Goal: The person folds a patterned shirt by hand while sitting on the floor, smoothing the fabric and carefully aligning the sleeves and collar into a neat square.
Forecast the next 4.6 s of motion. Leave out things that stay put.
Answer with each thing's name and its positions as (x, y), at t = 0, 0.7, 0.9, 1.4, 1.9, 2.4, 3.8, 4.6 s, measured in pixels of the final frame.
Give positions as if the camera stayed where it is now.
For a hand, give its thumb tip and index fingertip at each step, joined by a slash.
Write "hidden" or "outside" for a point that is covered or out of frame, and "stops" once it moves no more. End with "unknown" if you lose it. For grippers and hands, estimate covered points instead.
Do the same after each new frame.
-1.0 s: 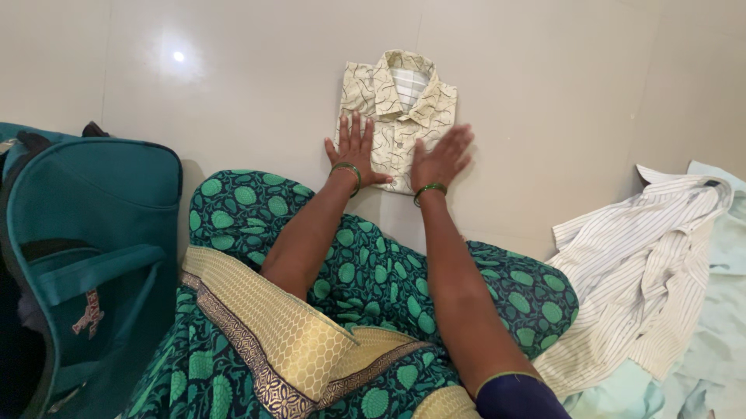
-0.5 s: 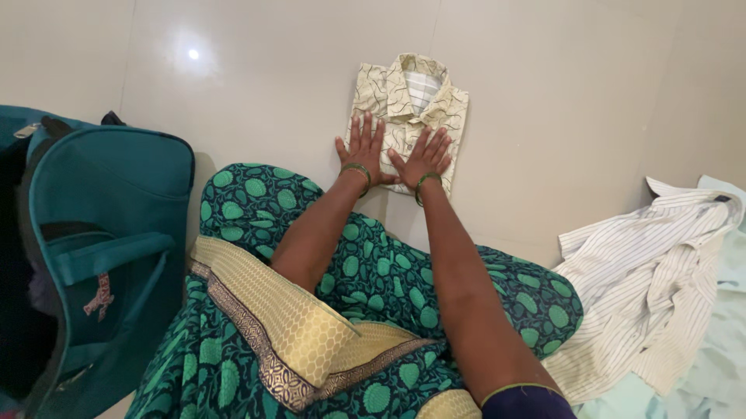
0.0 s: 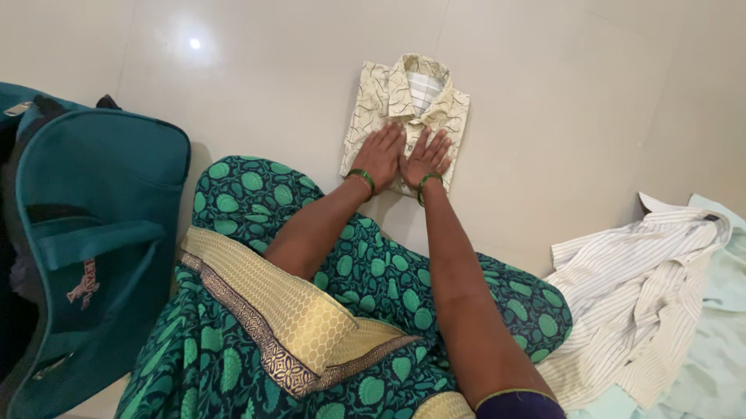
left hand: (397, 156)/(402, 133) (384, 97)/(384, 63) (383, 87)/(380, 56) (397, 140)/(392, 109) (377, 122)/(364, 90) (382, 131)/(375, 99) (416, 167)/(410, 122) (370, 104)/(351, 88)
right hand: (397, 152)/(430, 128) (389, 152)/(430, 125) (389, 152)/(430, 125) (393, 149)/(432, 124) (391, 151)/(432, 124) (392, 152)/(433, 125) (469, 103)/(496, 88) (459, 130)/(487, 126)

